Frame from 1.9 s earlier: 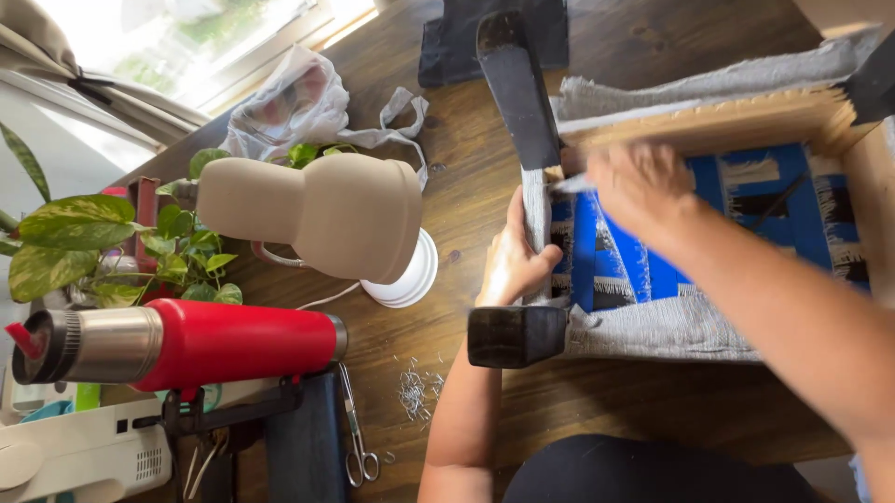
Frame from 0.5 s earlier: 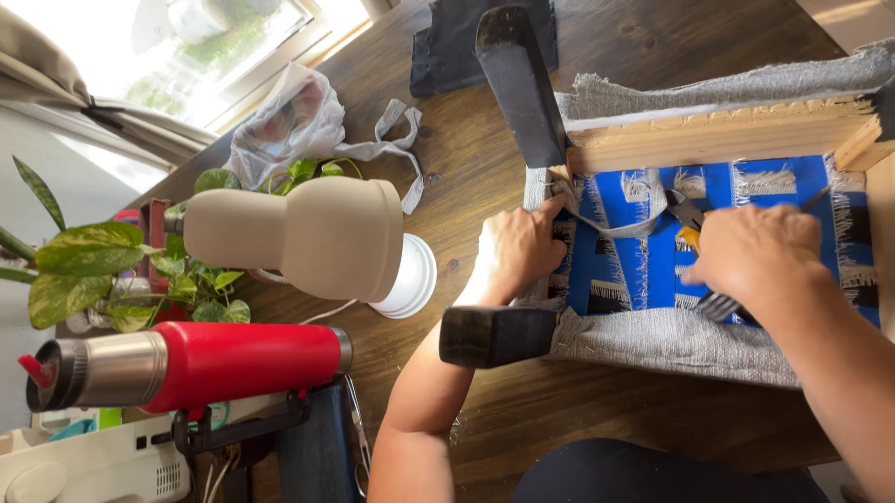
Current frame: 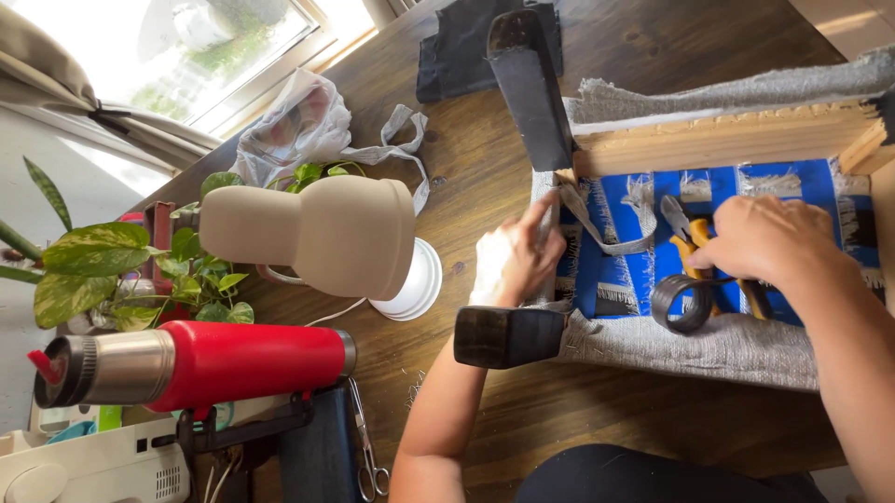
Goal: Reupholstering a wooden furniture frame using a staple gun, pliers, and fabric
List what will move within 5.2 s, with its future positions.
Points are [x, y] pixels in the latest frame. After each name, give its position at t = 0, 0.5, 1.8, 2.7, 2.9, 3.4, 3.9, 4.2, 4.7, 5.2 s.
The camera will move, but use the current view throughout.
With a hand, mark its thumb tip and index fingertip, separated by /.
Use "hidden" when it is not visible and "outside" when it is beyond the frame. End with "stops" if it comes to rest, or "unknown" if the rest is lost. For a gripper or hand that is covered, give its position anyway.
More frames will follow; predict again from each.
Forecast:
yellow-handled cutting pliers: [694, 249] [658, 180] [592, 230] [580, 211] [584, 211] [604, 211] [584, 217] [615, 234] [623, 249] [616, 241]
wooden stool with grey fabric, blue webbing and black legs: [724, 240] [723, 231] [712, 219] [713, 217] [714, 218] [719, 226] [716, 225] [722, 220] stops
left hand: [554, 232]/[554, 192] [561, 220]/[541, 188] [553, 228]/[538, 190] [554, 237]/[535, 188] [550, 239]/[534, 191] [551, 247]/[530, 196] [554, 245]/[532, 194] [558, 193]/[545, 189] [548, 192]/[545, 185] [544, 184]/[537, 186]
right hand: [684, 261]/[732, 258] [682, 200]/[674, 172] [590, 226]/[601, 234] [597, 257]/[608, 218] [596, 265]/[605, 231] [632, 229]/[592, 228] [589, 251]/[613, 230] [597, 261]/[647, 241] [624, 259]/[656, 260] [604, 246]/[625, 258]

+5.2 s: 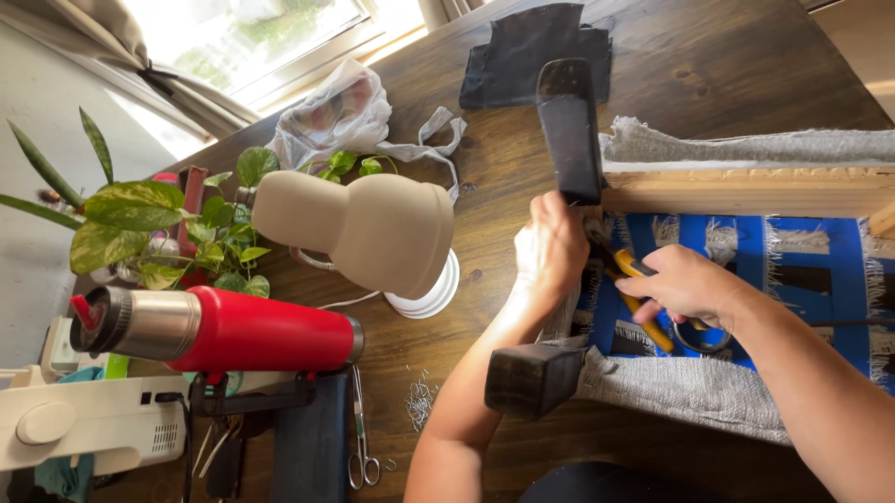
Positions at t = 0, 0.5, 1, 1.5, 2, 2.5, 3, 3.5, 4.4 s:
yellow-handled cutting pliers: [631, 282] [615, 278] [627, 270] [614, 271] [618, 270] [619, 275] [615, 267] [645, 280] [605, 287]
left hand: [567, 216]/[561, 216] [571, 214]/[582, 220] [506, 297]/[500, 302] [486, 320]/[481, 323] [580, 276]/[554, 222] [584, 260]/[555, 207] [584, 257]/[562, 200] [587, 256]/[569, 196] [623, 283]/[606, 315]
right hand: [617, 285]/[637, 300] [605, 272]/[611, 282] [622, 274]/[627, 272] [603, 270]/[614, 276] [607, 261]/[613, 270] [598, 274]/[609, 268] [608, 291]/[622, 293] [627, 293]/[636, 283] [601, 287]/[589, 297]

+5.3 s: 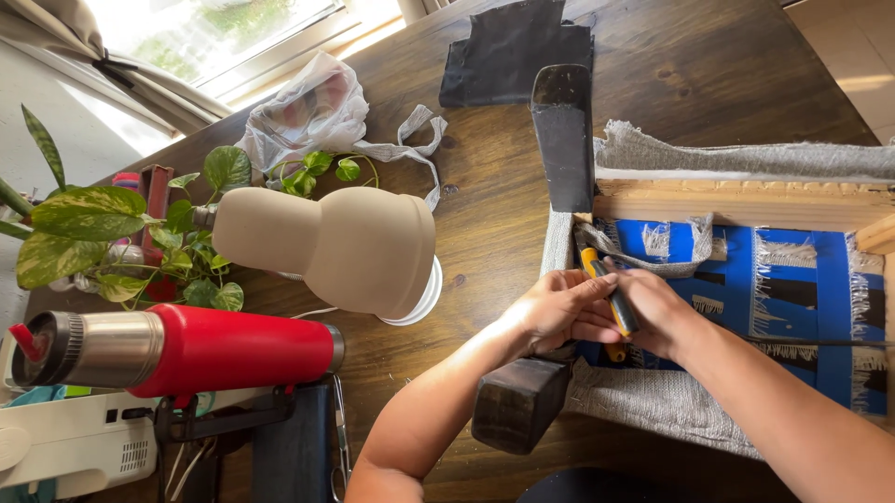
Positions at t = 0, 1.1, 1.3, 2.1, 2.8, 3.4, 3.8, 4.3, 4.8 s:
yellow-handled cutting pliers: [598, 277] [607, 280] [609, 278] [610, 280] [604, 272] [612, 279] [609, 288] [617, 289] [654, 296]
left hand: [619, 273]/[615, 296] [571, 259]/[554, 241] [571, 262]/[550, 236] [569, 264]/[553, 237] [569, 263]/[553, 239] [570, 263]/[559, 241] [570, 264]/[555, 209] [574, 263]/[580, 227] [588, 239]/[585, 247]
right hand: [601, 270]/[580, 291] [606, 313]/[613, 299] [602, 313]/[604, 295] [618, 294]/[585, 282] [593, 294]/[592, 273] [620, 307]/[588, 283] [611, 319]/[597, 298] [622, 321]/[597, 297] [663, 338]/[628, 298]

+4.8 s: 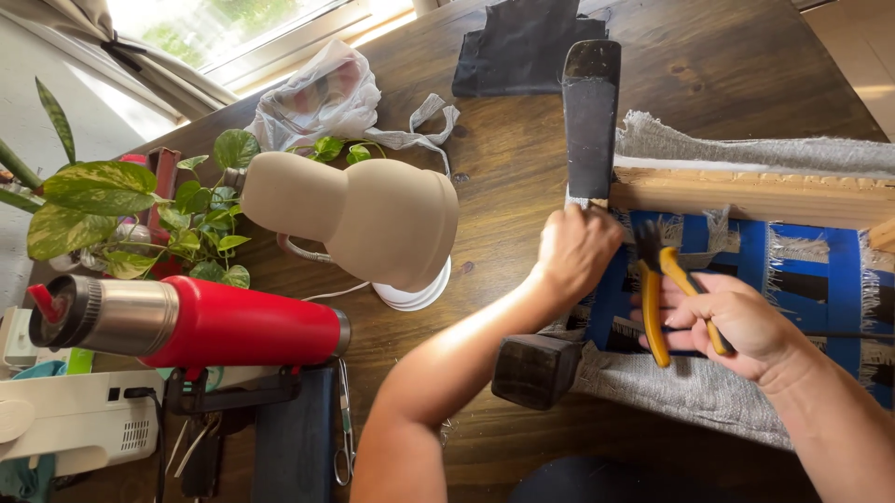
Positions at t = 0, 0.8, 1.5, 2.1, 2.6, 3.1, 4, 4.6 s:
yellow-handled cutting pliers: [664, 282] [687, 264] [648, 240] [633, 250] [627, 245] [605, 250] [633, 248] [624, 241]
narrow grey fabric strip: [692, 258] [655, 285] [643, 289] [616, 285] [625, 283] [638, 307] [642, 314] [643, 302]
left hand: [596, 229]/[593, 237] [612, 262]/[596, 278] [605, 298]/[591, 312] [613, 308]/[602, 312] [621, 308]/[621, 300] [605, 318]/[640, 320] [613, 322]/[648, 322] [632, 313]/[646, 318]
right hand: [673, 322]/[637, 284] [699, 314]/[680, 298] [671, 227]/[655, 236] [679, 267]/[661, 259] [631, 264]/[634, 270] [641, 241]/[633, 240] [651, 265]/[642, 264] [660, 235]/[663, 247]

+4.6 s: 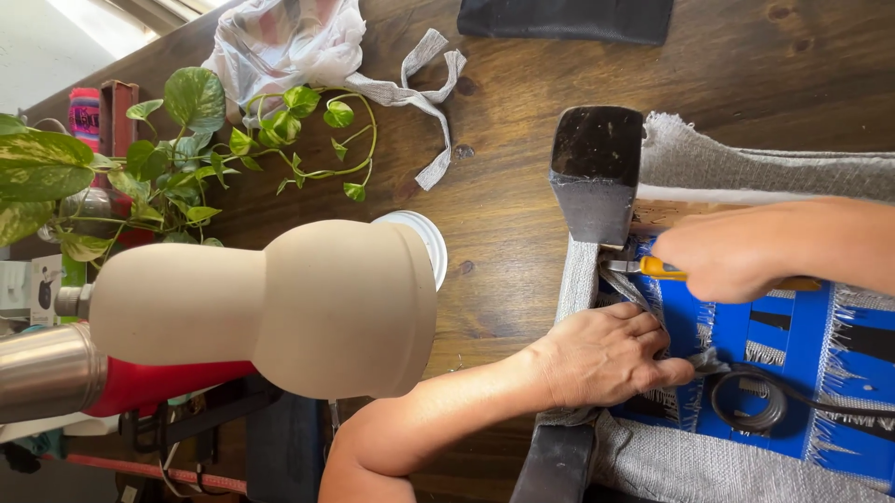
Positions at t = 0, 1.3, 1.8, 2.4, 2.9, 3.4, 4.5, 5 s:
yellow-handled cutting pliers: [664, 268] [652, 287] [681, 291] [675, 325] [692, 322] [668, 323] [671, 323] [715, 360]
wooden stool with grey fabric, blue webbing and black legs: [755, 342] [753, 337] [760, 331] [773, 342] [773, 342] [773, 342] [764, 353] [805, 403]
narrow grey fabric strip: [678, 361] [670, 385] [670, 385] [627, 308] hidden hidden [732, 302] [732, 302]
left hand: [661, 365]/[677, 369] [594, 327]/[576, 229] [597, 326]/[570, 233] [641, 388]/[634, 338] [683, 364]/[702, 352] [621, 329]/[566, 267] [599, 312]/[580, 241] [614, 278]/[615, 284]
right hand: [714, 269]/[715, 285] [697, 296]/[675, 261] [718, 305]/[717, 312] [678, 340]/[683, 359] [691, 334]/[700, 374] [664, 334]/[663, 321] [629, 327]/[652, 344] [731, 403]/[721, 401]

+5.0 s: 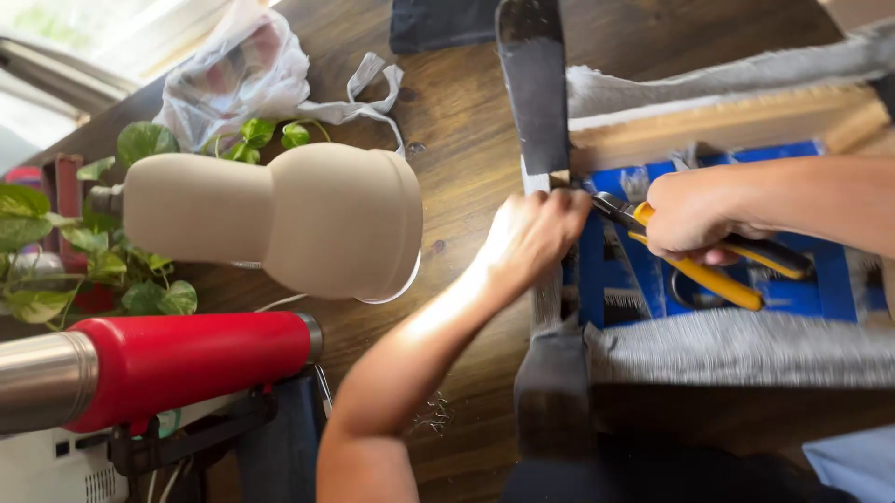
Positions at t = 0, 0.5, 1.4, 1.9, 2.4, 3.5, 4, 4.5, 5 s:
yellow-handled cutting pliers: [654, 231] [666, 277] [581, 252] [579, 246] [588, 274] [575, 248] [596, 252] stops
wooden stool with grey fabric, blue webbing and black legs: [727, 238] [733, 242] [736, 227] [724, 230] [753, 232] [723, 221] [715, 214] [728, 216] [723, 218]
left hand: [563, 206]/[565, 211] [608, 167]/[605, 166] [609, 173]/[618, 171] [614, 170]/[620, 172] [587, 233]/[539, 211] [570, 240]/[535, 187] stops
right hand: [677, 260]/[669, 263] [675, 303]/[670, 314] [573, 276]/[568, 258] [570, 256]/[583, 248] [568, 267]/[560, 262] [567, 260]/[574, 245] [570, 248]/[575, 253] [574, 270]/[580, 246] [576, 262]/[585, 254]

